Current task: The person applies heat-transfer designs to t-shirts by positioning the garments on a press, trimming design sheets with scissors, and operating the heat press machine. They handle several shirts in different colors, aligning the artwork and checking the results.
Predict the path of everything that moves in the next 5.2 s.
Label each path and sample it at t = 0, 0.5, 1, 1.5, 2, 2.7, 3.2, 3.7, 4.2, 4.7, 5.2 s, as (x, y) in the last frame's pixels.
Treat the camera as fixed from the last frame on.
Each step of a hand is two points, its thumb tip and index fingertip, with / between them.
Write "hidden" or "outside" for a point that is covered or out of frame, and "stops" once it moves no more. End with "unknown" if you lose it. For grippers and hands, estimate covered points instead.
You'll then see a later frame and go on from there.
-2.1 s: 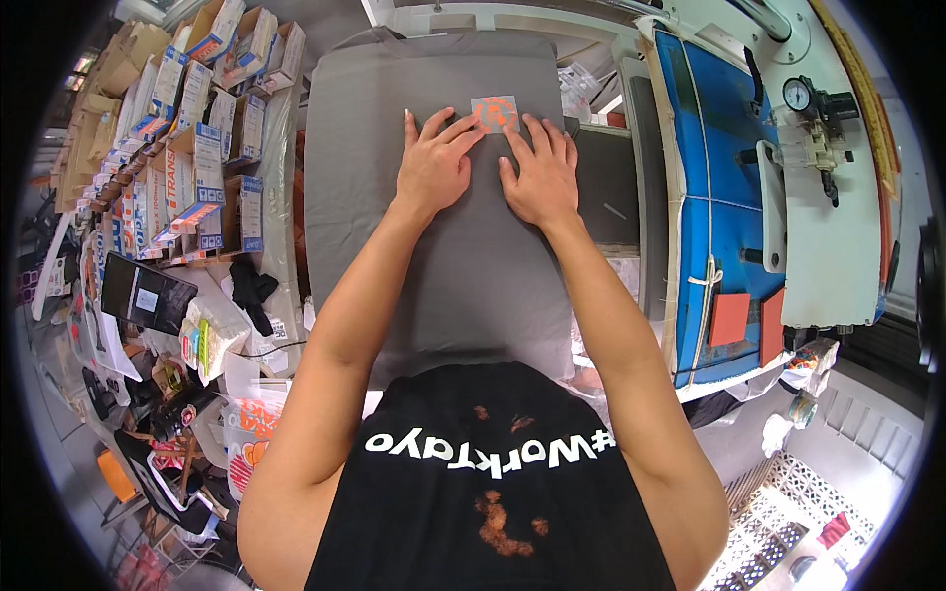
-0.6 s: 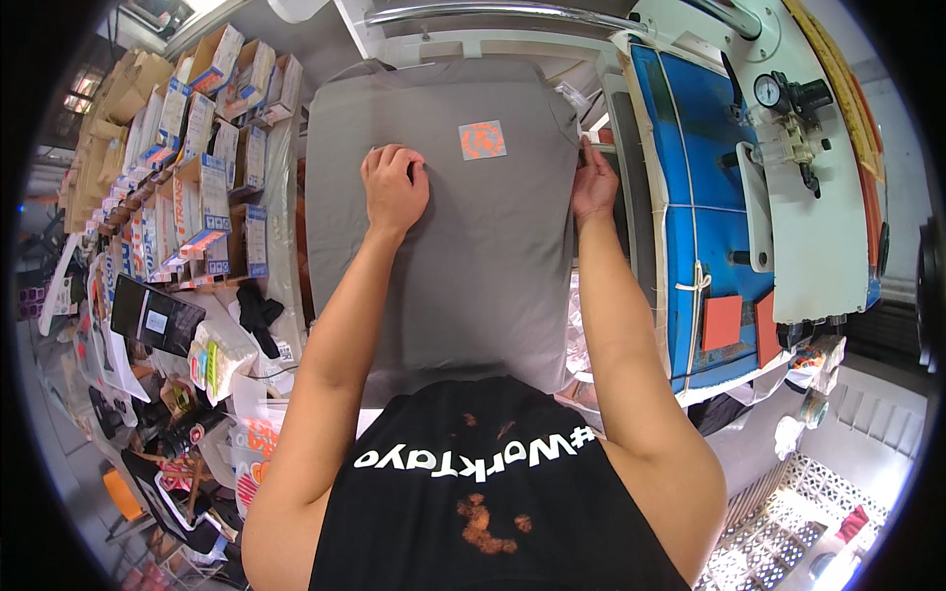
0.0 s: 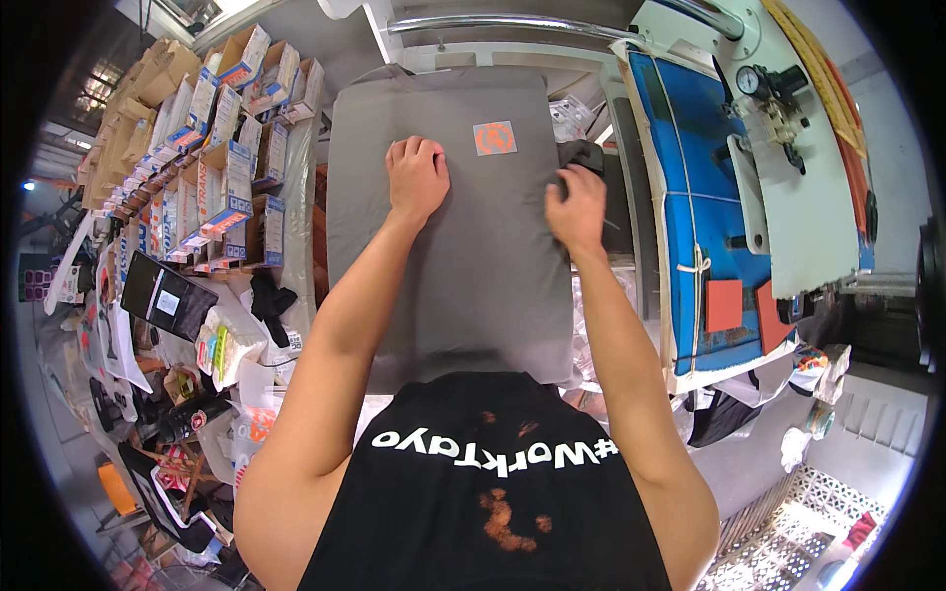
blue and white heat press head: (739, 199) (739, 199) (739, 199) (740, 189) (701, 181) (512, 184) stops
left hand: (441, 158)/(439, 152) (474, 168)/(481, 149) (476, 167)/(483, 149) (420, 194)/(422, 190) (321, 305)/(326, 300) (330, 363)/(333, 359) (467, 554)/(466, 550) outside (559, 590)/outside stops
right hand: (553, 188)/(562, 171) (502, 181)/(513, 146) (504, 176)/(515, 145) (817, 300)/(808, 303) (761, 286)/(748, 291) (546, 335)/(685, 301) outside unknown

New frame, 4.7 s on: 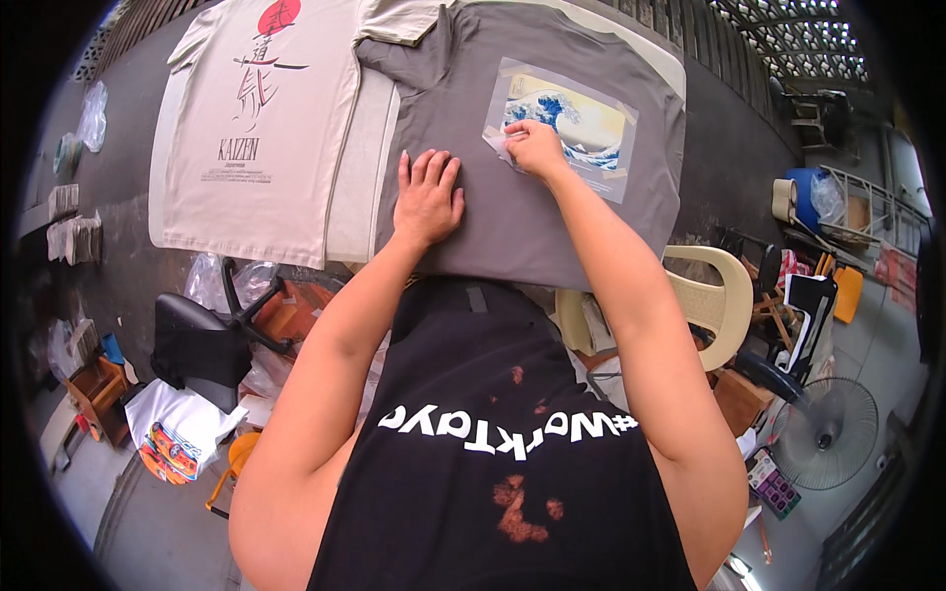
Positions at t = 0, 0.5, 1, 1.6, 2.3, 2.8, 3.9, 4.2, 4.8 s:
gray t-shirt with wave print: (529, 163) (529, 163) (529, 163) (531, 132) (567, 278) (559, 462) (361, 578) (370, 572) (366, 529)
clear carrier film sheet: (565, 130) (566, 119) (720, 250) (534, 449) (543, 400) hidden hidden hidden hidden
small lettering film strip: hidden hidden hidden hidden hidden hidden (318, 585) (341, 584) (353, 571)
left hand: (459, 192)/(456, 161) (455, 194)/(454, 162) (468, 167)/(471, 141) (515, 28)/(503, 15) (613, 281)/(626, 262) (558, 465)/(572, 471) outside outside (406, 576)/(411, 581)
right hand: (509, 144)/(506, 135) (604, 128)/(611, 118) (731, 324)/(732, 325) (479, 447)/(477, 447) (525, 415)/(518, 411) (542, 487)/(538, 484) (251, 586)/(255, 590) outside (348, 578)/(351, 582)

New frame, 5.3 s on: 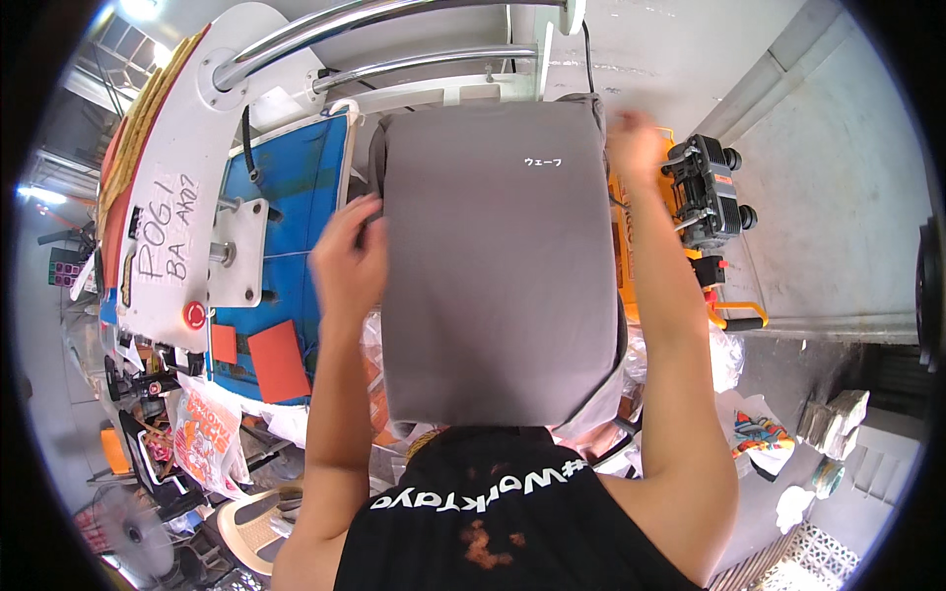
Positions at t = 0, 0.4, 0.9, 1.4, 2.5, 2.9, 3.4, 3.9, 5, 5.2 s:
gray t-shirt with orange logo: (269, 393) (269, 393) (269, 393) (269, 393) (269, 393) (278, 280) (246, 316) (299, 325) (356, 451) (302, 418)
blue and white heat press head: (236, 251) (236, 251) (242, 233) (290, 275) (448, 227) (468, 230) stops
left hand: (368, 228)/(365, 208) (176, 353)/(176, 349) (211, 338)/(201, 329) (302, 397)/(275, 377) (203, 316)/(207, 315) (211, 255)/(234, 244) (161, 287)/(159, 279) (251, 281)/(252, 276) (211, 427)/(208, 417) (193, 395)/(192, 390)
right hand: (609, 135)/(608, 122) (639, 379)/(632, 377) (640, 415)/(640, 396) (427, 473)/(420, 447) (431, 311)/(578, 342) (299, 344)/(298, 337) (161, 198)/(172, 194) (309, 278)/(345, 279) (454, 569)/(455, 553) (403, 477)/(393, 463)

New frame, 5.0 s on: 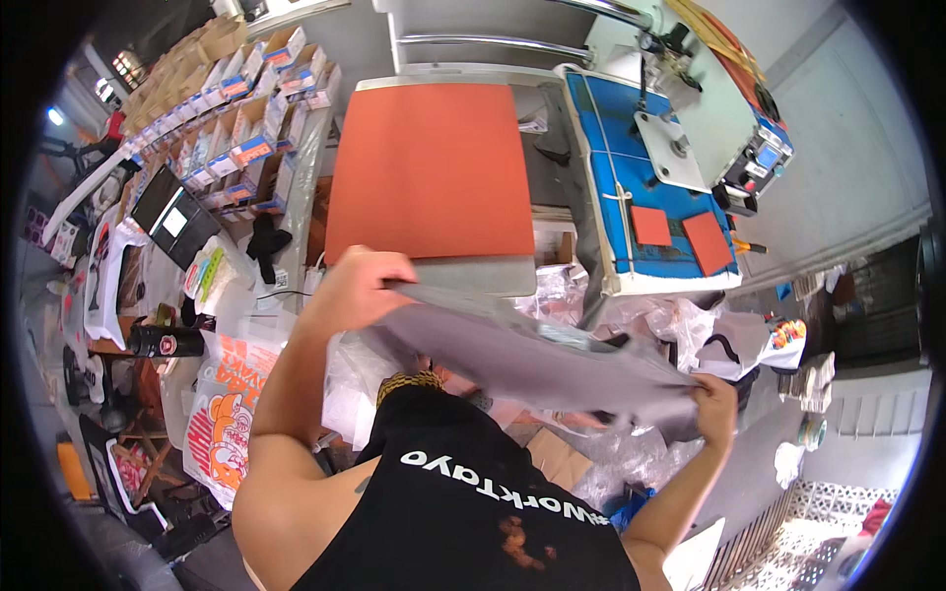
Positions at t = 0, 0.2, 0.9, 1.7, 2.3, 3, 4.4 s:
gray t-shirt with orange logo: (532, 362) (446, 334) (410, 150) (425, 163) (421, 158) (421, 200) (429, 184)
left hand: (409, 309)/(414, 288) (304, 304)/(306, 296) (297, 77)/(290, 78) (372, 89)/(370, 80) (365, 194)/(353, 169) (293, 277)/(295, 280) (304, 155)/(315, 154)
right hand: (705, 397)/(702, 380) (623, 346)/(611, 335) (571, 61)/(575, 63) (488, 84)/(496, 77) (498, 190)/(515, 167) (576, 261)/(566, 259) (546, 136)/(550, 146)

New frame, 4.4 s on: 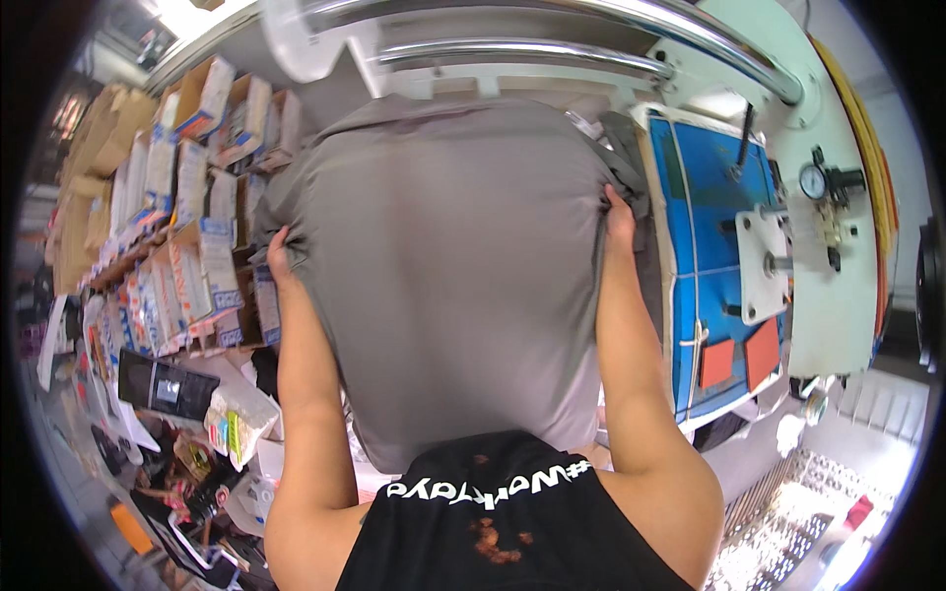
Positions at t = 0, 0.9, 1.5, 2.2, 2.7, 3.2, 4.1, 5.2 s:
gray t-shirt with orange logo: (461, 273) (461, 278) (460, 336) (565, 482) stops
Shiba Takoyaki transfer sheet: (290, 505) (290, 505) (290, 505) (328, 479) (260, 488) (422, 440) (452, 317) (446, 360)
black-handled scissors: hidden hidden hidden hidden hidden (892, 194) (556, 464) (557, 395)
left hand: (286, 224)/(300, 216) (349, 312)/(374, 316) (327, 396)/(329, 402) (267, 443)/(246, 435) (151, 504)/(137, 497) (653, 398)/(632, 381) (520, 414)/(530, 391) (530, 461)/(539, 461)
right hand: (609, 187)/(608, 190) (606, 282)/(584, 287) (622, 374)/(614, 365) unknown

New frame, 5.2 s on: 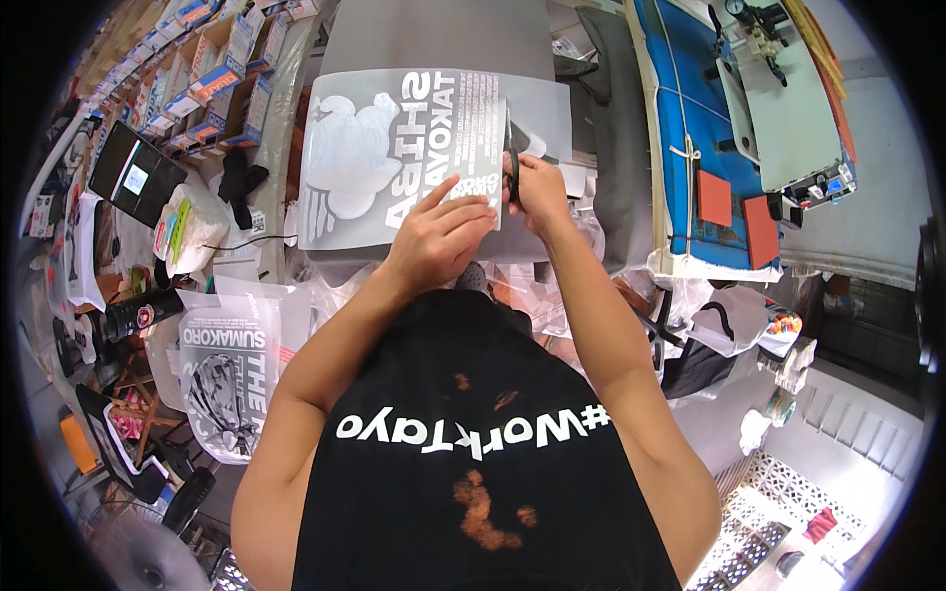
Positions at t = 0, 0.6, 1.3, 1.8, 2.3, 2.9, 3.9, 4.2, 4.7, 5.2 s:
Shiba Takoyaki transfer sheet: (406, 155) (413, 115) (402, 123) (402, 125) (405, 135) (405, 144) (398, 143) (417, 95) (426, 87) (424, 96)
black-handled scissors: (513, 155) (572, 158) (499, 275) (498, 276) (500, 250) (503, 214) (513, 85) (571, 143) (502, 225) (497, 231)
left hand: (479, 229)/(489, 225) (391, 154)/(374, 129) (464, 217)/(474, 210) (472, 215)/(481, 205) (475, 224)/(488, 214) (475, 239)/(487, 229) (457, 293)/(460, 259) (387, 144)/(362, 121) (474, 176)/(486, 145) (484, 175)/(491, 171)
right hand: (504, 158)/(496, 165) (566, 162)/(570, 156) (491, 286)/(490, 270) (487, 285)/(490, 269) (492, 250)/(488, 245) (499, 211)/(489, 209) (505, 76)/(504, 85) (563, 143)/(557, 142) (496, 231)/(491, 227) (489, 228)/(488, 225)

